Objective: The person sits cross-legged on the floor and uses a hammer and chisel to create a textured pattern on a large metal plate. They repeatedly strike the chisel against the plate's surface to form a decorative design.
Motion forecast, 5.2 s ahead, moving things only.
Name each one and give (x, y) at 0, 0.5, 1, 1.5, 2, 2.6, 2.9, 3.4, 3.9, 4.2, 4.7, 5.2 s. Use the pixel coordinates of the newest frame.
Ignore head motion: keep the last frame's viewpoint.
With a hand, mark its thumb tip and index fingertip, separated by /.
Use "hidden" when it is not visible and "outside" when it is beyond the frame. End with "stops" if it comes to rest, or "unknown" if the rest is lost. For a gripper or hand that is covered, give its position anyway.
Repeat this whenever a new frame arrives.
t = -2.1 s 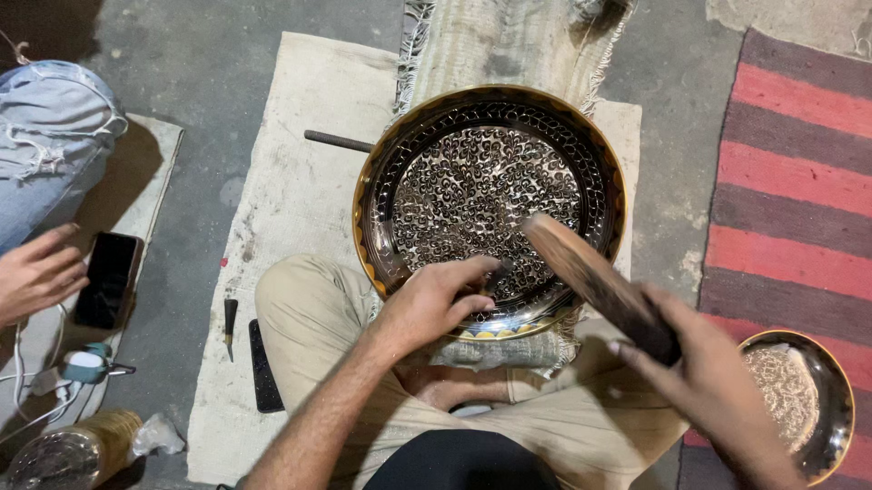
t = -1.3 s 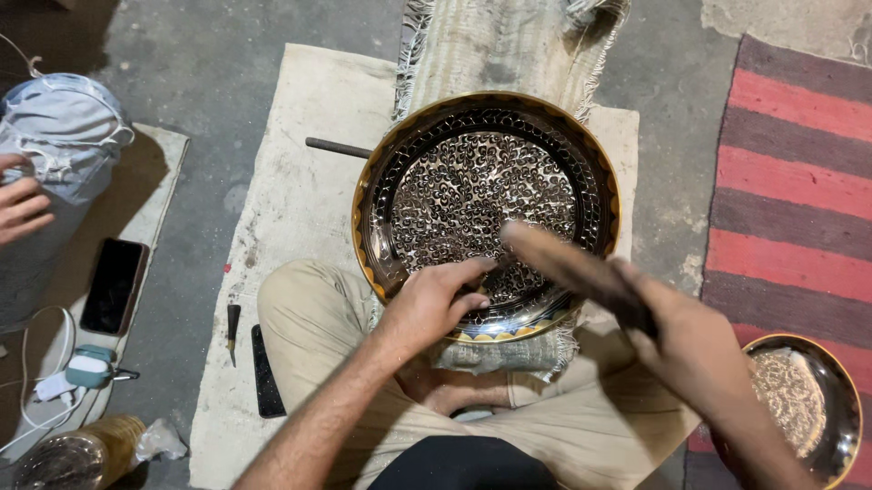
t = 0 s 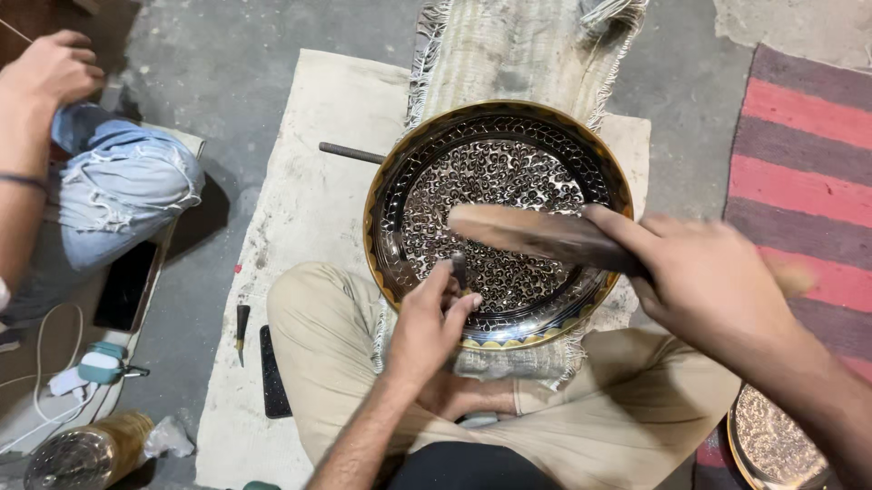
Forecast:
wooden mallet stick: (599, 245) (615, 328) (610, 269) (599, 250) (538, 196) (594, 264) (602, 333) (581, 341) (594, 266) (555, 235) (595, 323) (601, 296)
small metal chisel: (456, 272) (504, 290) (495, 275) (448, 278) (432, 288) (444, 268) (496, 299) (503, 307) (474, 277) (441, 271) (493, 280) (507, 282)
left hand: (479, 295)/(460, 270) (493, 316)/(516, 279) (490, 303)/(492, 261) (465, 298)/(445, 266) (459, 299)/(439, 290) (468, 288)/(453, 269) (487, 323)/(505, 290) (487, 323)/(512, 295) (471, 305)/(470, 267) (453, 299)/(438, 266) (497, 316)/(493, 276) (502, 316)/(507, 278)
right hand: (628, 275)/(597, 210) (617, 387)/(648, 330) (612, 320)/(634, 247) (633, 267)/(583, 215) (562, 250)/(540, 156) (640, 304)/(610, 233) (608, 391)/(629, 324) (588, 403)/(612, 339) (602, 331)/(617, 247) (601, 294)/(576, 204) (615, 381)/(632, 315) (621, 347)/(637, 290)

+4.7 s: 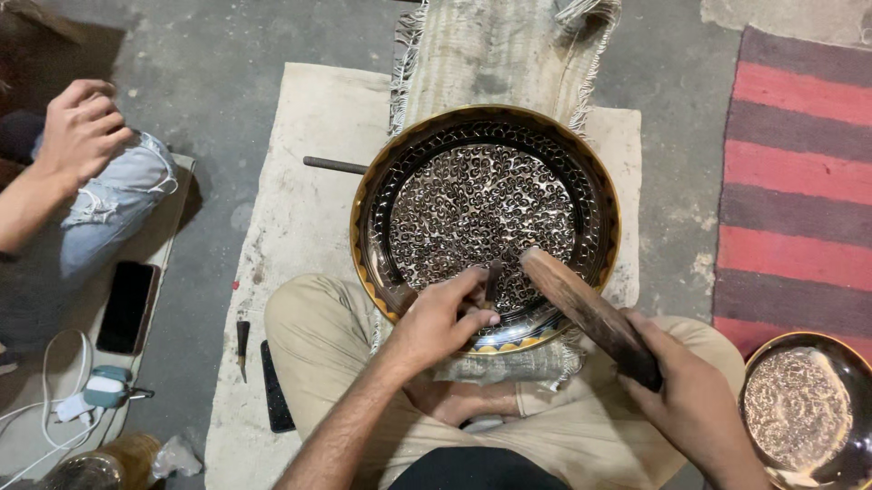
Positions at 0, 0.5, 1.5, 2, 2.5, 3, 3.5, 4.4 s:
wooden mallet stick: (597, 318) (602, 291) (595, 387) (600, 367) (606, 305) (627, 321) (614, 344) (591, 385)
small metal chisel: (490, 282) (505, 283) (523, 334) (513, 310) (500, 294) (497, 291) (510, 317) (509, 322)
left hand: (497, 317)/(491, 277) (502, 317)/(505, 278) (497, 350)/(526, 328) (494, 331)/(517, 302) (491, 322)/(501, 288) (486, 324)/(494, 288) (497, 336)/(521, 307) (488, 341)/(515, 315)
right hand: (620, 376)/(633, 308) (625, 341)/(637, 282) (592, 435)/(621, 378) (582, 420)/(620, 370) (603, 367)/(633, 299) (616, 383)/(646, 317) (600, 400)/(630, 342) (565, 430)/(610, 378)

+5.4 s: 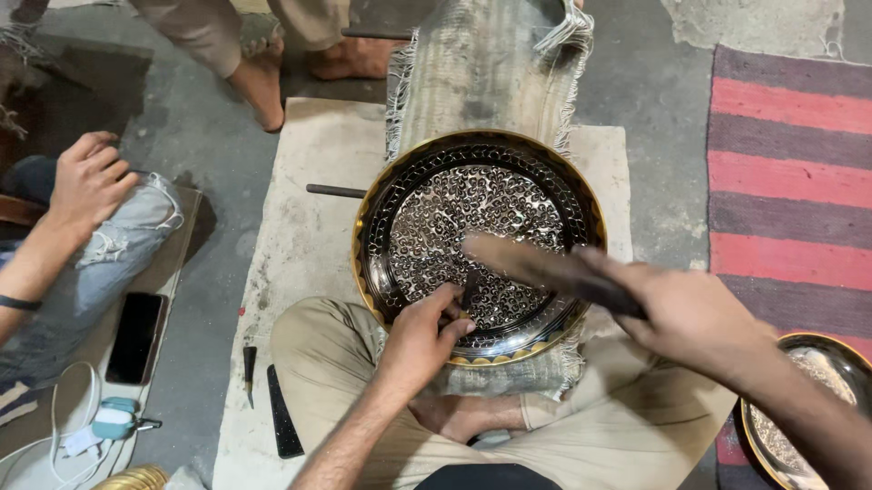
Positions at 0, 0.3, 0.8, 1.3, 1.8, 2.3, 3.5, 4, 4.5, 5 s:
wooden mallet stick: (572, 278) (565, 262) (629, 212) (650, 291) (639, 370) (624, 411) (608, 313) (626, 415) (617, 397) (628, 339)
small metal chisel: (467, 291) (439, 290) (491, 296) (512, 309) (537, 338) (538, 340) (507, 308) (529, 355) (525, 333) (509, 318)
left hand: (470, 323)/(461, 293) (455, 312)/(440, 284) (503, 329)/(496, 289) (510, 340)/(516, 303) (515, 362)/(538, 336) (514, 360)/(538, 338) (498, 338)/(501, 306) (503, 369)/(528, 350) (501, 354)/(525, 328) (497, 343)/(509, 313)
right hand: (617, 317)/(583, 246) (596, 313)/(593, 239) (611, 272)/(664, 208) (620, 355)/(651, 306) (625, 420)/(662, 360) (610, 442)/(652, 393) (646, 373)/(636, 296) (603, 453)/(643, 406) (598, 446)/(646, 398) (615, 397)/(652, 331)

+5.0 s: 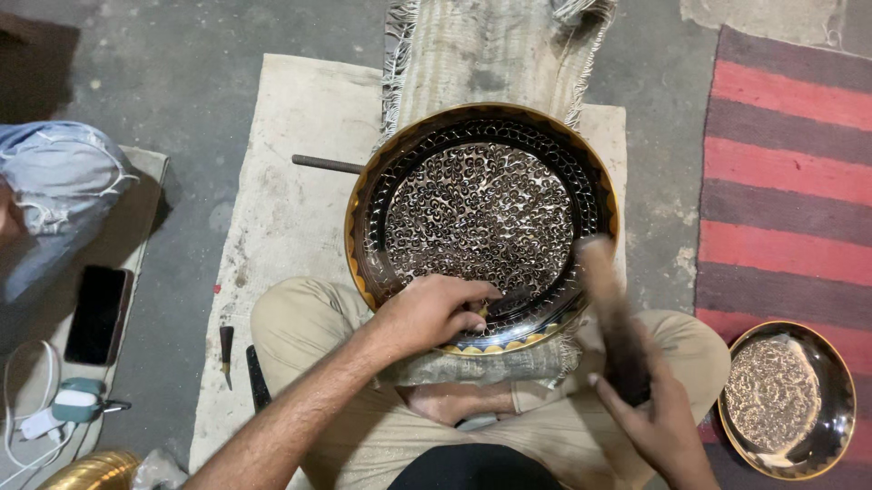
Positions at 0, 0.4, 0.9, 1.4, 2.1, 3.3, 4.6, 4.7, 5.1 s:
wooden mallet stick: (614, 324) (627, 310) (603, 410) (588, 395) (623, 304) (609, 151) (625, 403) (594, 394) (590, 407)
small metal chisel: (499, 301) (492, 294) (509, 333) (503, 319) (487, 293) (383, 299) (533, 331) (531, 334) (523, 339)
left hand: (486, 326)/(498, 296) (478, 323)/(486, 292) (477, 350)/(502, 330) (478, 342)/(503, 315) (471, 319)/(481, 287) (406, 310)/(393, 284) (503, 349)/(533, 327) (504, 349)/(533, 327) (496, 351)/(526, 335)
right hand: (598, 379)/(638, 317) (620, 385)/(652, 321) (572, 436)/(618, 391) (564, 427)/(608, 382) (606, 371)/(639, 303) (596, 216)/(650, 145) (590, 436)/(629, 403) (587, 436)/(622, 406) (575, 448)/(611, 405)

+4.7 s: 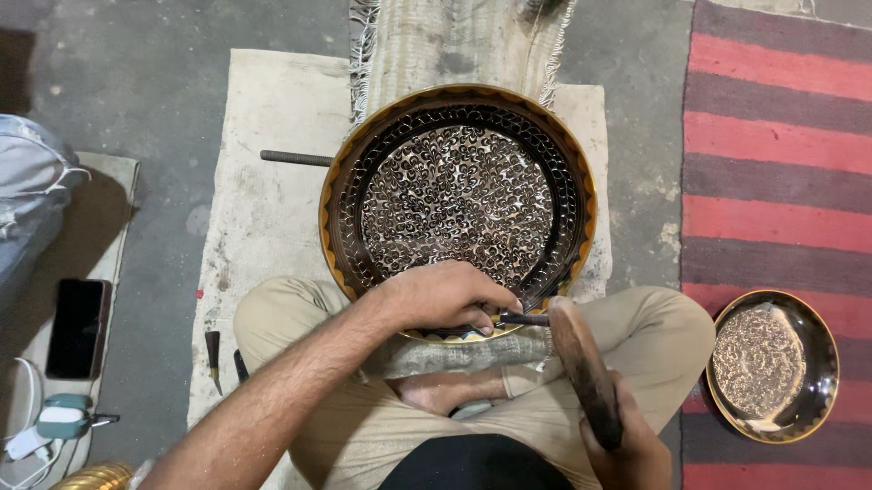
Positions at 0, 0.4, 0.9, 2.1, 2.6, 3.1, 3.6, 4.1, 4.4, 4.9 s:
wooden mallet stick: (587, 374) (584, 387) (577, 389) (601, 392) (558, 373) (572, 365) (583, 312) (555, 231) (533, 212) (578, 243)
small metal chisel: (520, 318) (513, 325) (513, 329) (500, 330) (492, 324) (486, 316) (425, 272) (422, 283) (423, 283) (440, 266)
left hand: (495, 336)/(523, 312) (487, 338)/(516, 320) (485, 342)/(515, 325) (474, 338)/(505, 326) (467, 336)/(494, 320) (459, 328)/(483, 311) (450, 294)/(426, 267) (451, 293)/(427, 284) (454, 297)/(426, 291) (465, 287)/(442, 264)
right hand: (583, 415)/(615, 383) (571, 428)/(604, 384) (562, 425)/(598, 380) (552, 407)/(583, 373) (553, 417)/(584, 375) (558, 413)/(593, 365) (583, 366)/(612, 302) (578, 252)/(554, 193) (581, 239)/(526, 171) (625, 284)/(605, 213)

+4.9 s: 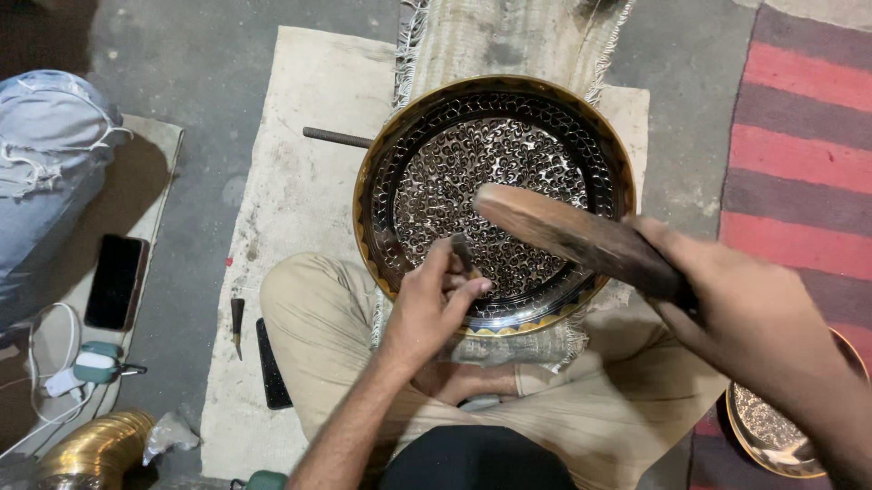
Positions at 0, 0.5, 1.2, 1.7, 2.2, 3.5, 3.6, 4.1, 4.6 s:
wooden mallet stick: (606, 249) (617, 327) (608, 261) (587, 227) (538, 179) (605, 307) (645, 261) (588, 221) (527, 182)
small metal chisel: (462, 259) (523, 291) (488, 263) (451, 272) (442, 278) (512, 280) (503, 269) (450, 267) (436, 275)
left hand: (485, 282)/(464, 257) (505, 313)/(535, 286) (490, 295)/(489, 255) (475, 291)/(454, 278) (470, 291)/(449, 290) (498, 305)/(515, 268) (495, 296)/(505, 258) (470, 289)/(448, 269) (462, 287)/(438, 274)
right hand: (651, 296)/(638, 221) (618, 387)/(650, 336) (649, 303)/(639, 235) (640, 247)/(578, 187) (590, 240)/(560, 139) (636, 368)/(645, 299) (631, 329)/(661, 256) (630, 247)/(588, 183) (586, 232)/(549, 146)

